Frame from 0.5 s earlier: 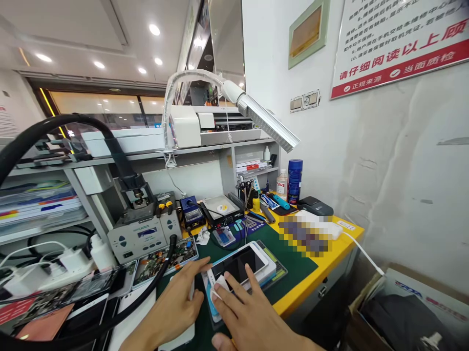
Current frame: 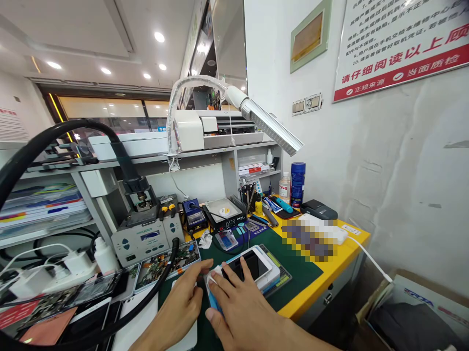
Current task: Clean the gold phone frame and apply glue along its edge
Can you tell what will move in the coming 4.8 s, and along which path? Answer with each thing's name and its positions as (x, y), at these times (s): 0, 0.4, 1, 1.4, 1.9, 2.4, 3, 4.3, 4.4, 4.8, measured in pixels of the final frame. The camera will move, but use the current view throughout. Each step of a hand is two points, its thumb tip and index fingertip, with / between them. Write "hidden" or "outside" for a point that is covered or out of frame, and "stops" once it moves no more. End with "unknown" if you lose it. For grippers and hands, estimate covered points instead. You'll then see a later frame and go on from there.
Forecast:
white-front gold-frame smartphone: (242, 269) (243, 268) (245, 265) (230, 278) (234, 277) stops
small white cleaning wipe: (214, 275) (211, 274) (214, 275) (239, 255) (251, 248) (260, 252) (264, 255) (292, 276) (288, 284) (264, 263)
left hand: (199, 288)/(212, 263) (197, 281)/(204, 257) (207, 280)/(206, 261) (218, 293)/(211, 264) (215, 299)/(212, 264) stops
right hand: (207, 315)/(204, 283) (204, 304)/(204, 276) (213, 289)/(213, 266) (236, 275)/(233, 256) (252, 262)/(249, 248) (264, 266)/(257, 251) (268, 271)/(257, 264) (291, 263)/(282, 278) (289, 256)/(283, 281) (269, 271)/(258, 264)

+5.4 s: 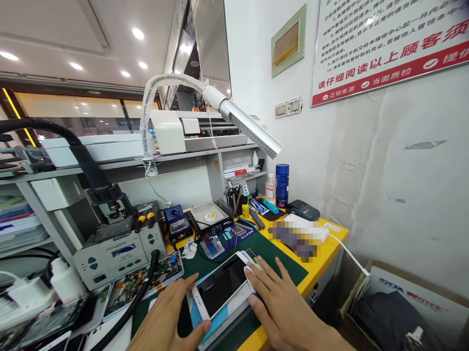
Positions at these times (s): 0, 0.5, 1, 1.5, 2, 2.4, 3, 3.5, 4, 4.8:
white-front gold-frame smartphone: (222, 286) (223, 285) (224, 287) (223, 288) (221, 288) (224, 288) (226, 283) (226, 282) (229, 280) (230, 276)
small white cleaning wipe: (248, 271) (250, 272) (252, 270) (245, 260) (242, 258) (250, 271) (229, 293) (206, 308) (195, 294) (194, 288)
left hand: (197, 316)/(194, 276) (199, 311)/(197, 274) (199, 310)/(197, 273) (199, 310)/(197, 274) (199, 311)/(195, 275) (199, 312)/(197, 276) (184, 306)/(194, 271) (180, 302)/(194, 272) (177, 301)/(192, 272) (177, 291)/(186, 272)
right hand: (251, 302)/(240, 270) (251, 296)/(242, 271) (256, 302)/(245, 275) (244, 285)/(239, 264) (245, 276)/(237, 259) (256, 299)/(246, 273) (224, 342)/(220, 298) outside/(191, 321) (183, 341)/(185, 301) (188, 312)/(191, 285)

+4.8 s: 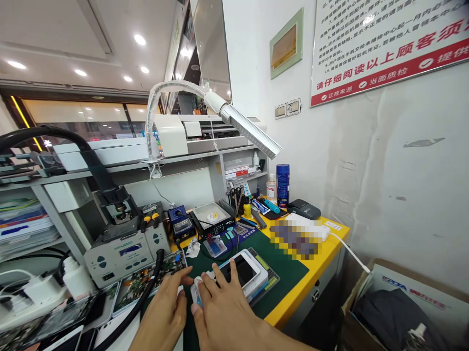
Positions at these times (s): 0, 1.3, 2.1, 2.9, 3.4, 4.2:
white-front gold-frame smartphone: (233, 273) (223, 285) (226, 283) (227, 280) (229, 279) (228, 276)
small white cleaning wipe: (199, 284) (241, 254) (252, 267) (220, 295) (204, 291) (214, 273)
left hand: (182, 287)/(190, 270) (204, 306)/(203, 273) (201, 307)/(200, 273) (196, 314)/(200, 276) (191, 315)/(199, 276) (194, 311)/(195, 270)
right hand: (193, 306)/(195, 281) (241, 266)/(237, 253) (257, 290)/(248, 268) (214, 336)/(209, 302) (194, 330)/(192, 299) (207, 299)/(206, 276)

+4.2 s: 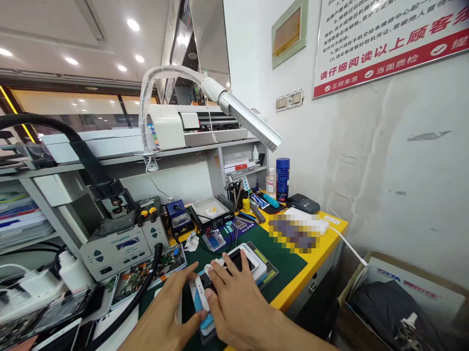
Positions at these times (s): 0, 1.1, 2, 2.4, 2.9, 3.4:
small white cleaning wipe: (213, 267) (237, 257) (202, 282) (215, 277) (245, 258) (253, 262)
right hand: (206, 293)/(204, 270) (231, 284)/(228, 260) (191, 323)/(193, 288) (206, 315)/(203, 284) (245, 278)/(239, 260) (254, 285)/(245, 262)

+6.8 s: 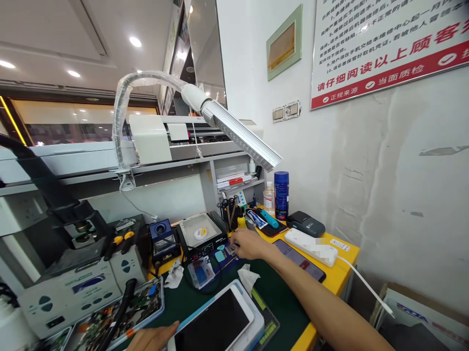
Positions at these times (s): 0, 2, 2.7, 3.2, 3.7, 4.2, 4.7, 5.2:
white-front gold-frame smartphone: hidden hidden hidden (209, 337) (206, 321) (204, 314) (201, 329) (208, 314)
metal scraper with perforated handle: hidden (234, 255) (239, 245) outside outside (290, 301) (257, 320) outside
right hand: (233, 250)/(231, 242) (228, 262)/(226, 254) (247, 253)/(249, 258) outside outside (280, 307)/(262, 292) (225, 314)/(225, 321) outside

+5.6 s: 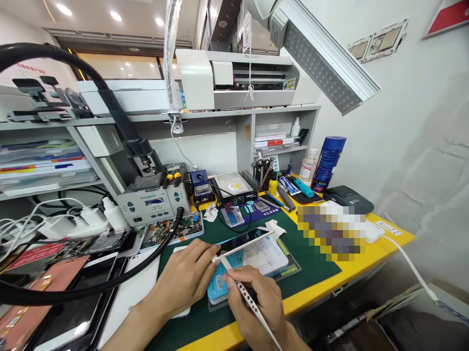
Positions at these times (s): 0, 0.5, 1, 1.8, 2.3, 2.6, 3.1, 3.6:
metal scraper with perforated handle: (249, 300) (252, 297) (253, 294) (254, 292) (261, 287) stops
right hand: (231, 283)/(226, 279) (235, 283)/(229, 276) (236, 281)/(230, 274) (238, 278)/(233, 272) (246, 273)/(240, 268) (246, 272)/(240, 266) (247, 271)/(241, 262) (248, 273)/(240, 262)

